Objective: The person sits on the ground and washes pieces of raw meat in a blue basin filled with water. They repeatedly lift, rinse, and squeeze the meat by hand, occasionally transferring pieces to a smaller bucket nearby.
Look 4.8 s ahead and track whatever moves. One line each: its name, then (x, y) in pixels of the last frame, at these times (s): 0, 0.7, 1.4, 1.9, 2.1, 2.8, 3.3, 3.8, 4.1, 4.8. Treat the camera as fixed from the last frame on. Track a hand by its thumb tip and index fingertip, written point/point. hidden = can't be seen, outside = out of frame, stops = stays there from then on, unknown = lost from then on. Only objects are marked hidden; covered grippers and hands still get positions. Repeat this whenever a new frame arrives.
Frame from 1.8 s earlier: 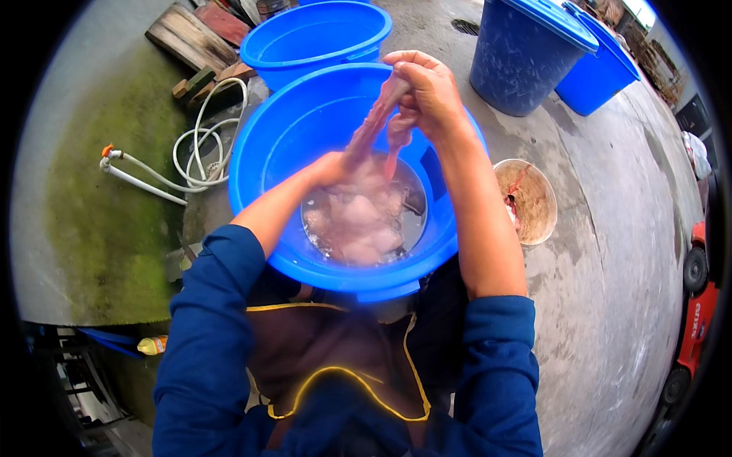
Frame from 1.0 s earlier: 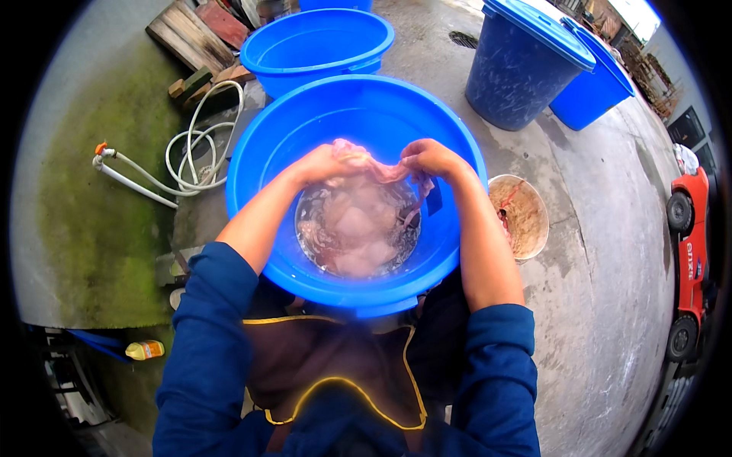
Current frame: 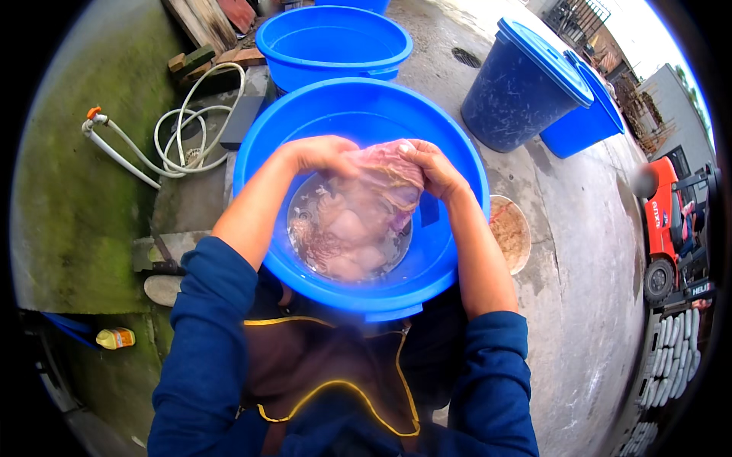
pink piece of raw offal: (387, 174) (377, 153) (362, 168) (338, 187) (335, 193) (323, 158) (341, 179) (344, 200) (364, 194) (396, 186)
left hand: (358, 174)/(363, 165) (362, 130)/(359, 126) (364, 145)/(363, 138) (329, 140)/(327, 138) (330, 139)/(327, 138) (317, 130)/(313, 127) (317, 141)/(318, 132) (337, 148)/(332, 149) (341, 179)/(342, 163) (394, 189)/(397, 178)
right hand: (401, 147)/(385, 148) (406, 133)/(402, 135) (382, 180)/(373, 166) (380, 198)/(382, 192) (368, 216)/(371, 212) (321, 188)/(308, 179) (355, 188)/(358, 186) (366, 219)/(367, 213) (360, 199)/(356, 198) (390, 174)/(389, 176)

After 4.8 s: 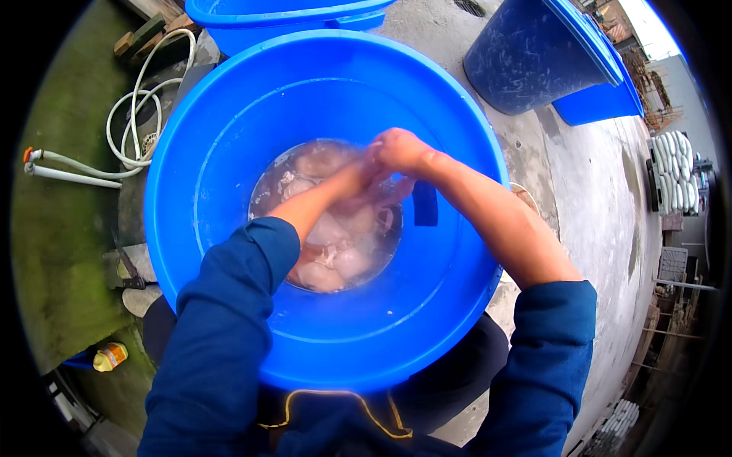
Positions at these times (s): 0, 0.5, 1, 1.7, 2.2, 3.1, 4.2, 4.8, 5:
pink piece of raw offal: (381, 177) (363, 172) (339, 190) (330, 158) (329, 155) (346, 185) (374, 145) (322, 186) (313, 187)
left hand: (377, 186)/(381, 168) (351, 177)/(345, 172) (336, 176)/(329, 177) (340, 134)/(336, 142) (344, 143)/(334, 152) (350, 176)/(344, 169) (360, 190)/(367, 177) (319, 204)/(319, 192) (314, 191)/(315, 184)
right hand: (373, 160)/(372, 159) (369, 164)/(373, 162) (353, 197)/(356, 183) (326, 177)/(331, 168) (332, 158)/(334, 147) (354, 198)/(357, 192) (388, 125)/(380, 127) (325, 201)/(326, 192) (325, 208)/(326, 201)

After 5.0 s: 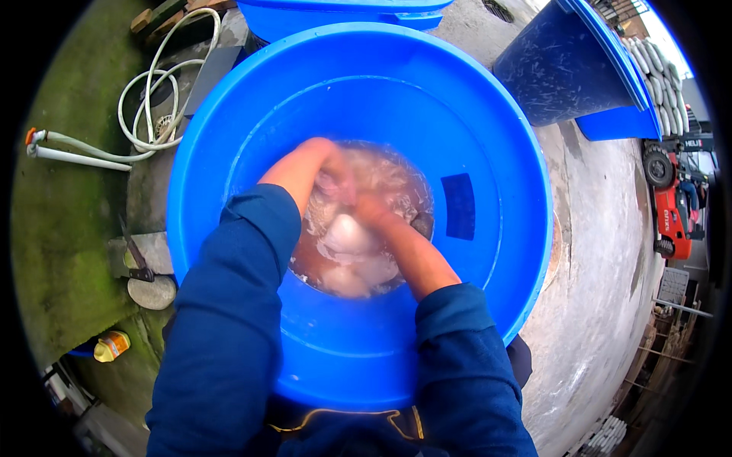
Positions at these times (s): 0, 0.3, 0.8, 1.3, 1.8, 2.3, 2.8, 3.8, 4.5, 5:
pink piece of raw offal: (341, 186) (377, 165) (350, 172) (364, 167) (377, 178) (394, 185) (406, 172) (403, 175) (399, 182) (402, 170)
left hand: (345, 193)/(345, 185) (360, 156)/(360, 151) (349, 168)/(349, 163) (380, 152)/(368, 155) (353, 159)/(360, 155) (374, 197)/(386, 186) (396, 187)/(399, 177) (384, 181)/(375, 180) (379, 195)/(392, 177) (396, 189)/(400, 171)
right hand: (350, 209)/(352, 202) (399, 209)/(400, 192) (355, 202)/(355, 190) (362, 184)/(361, 176) (384, 203)/(384, 194) (387, 196)/(386, 190) (399, 161)/(400, 153) (405, 180)/(402, 170) (388, 189)/(389, 186) (395, 165)/(398, 168)

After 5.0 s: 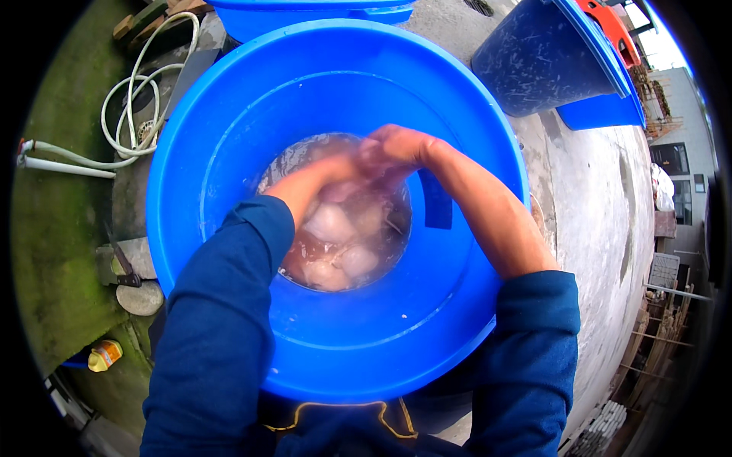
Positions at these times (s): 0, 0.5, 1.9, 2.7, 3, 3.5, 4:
pink piece of raw offal: (377, 163) (389, 148) (402, 139) (372, 194) (388, 172) (406, 134) (373, 159)
left hand: (373, 182)/(376, 165) (374, 191)/(376, 178) (387, 173)/(388, 168) (356, 196)/(364, 187) (390, 183)/(390, 178) (388, 180)/(390, 173) (346, 189)/(362, 167)
right hand: (370, 158)/(373, 162) (402, 132)/(393, 134) (416, 131)/(404, 134) (363, 205)/(358, 193) (383, 179)/(384, 169) (433, 126)/(421, 135) (374, 145)/(376, 149)

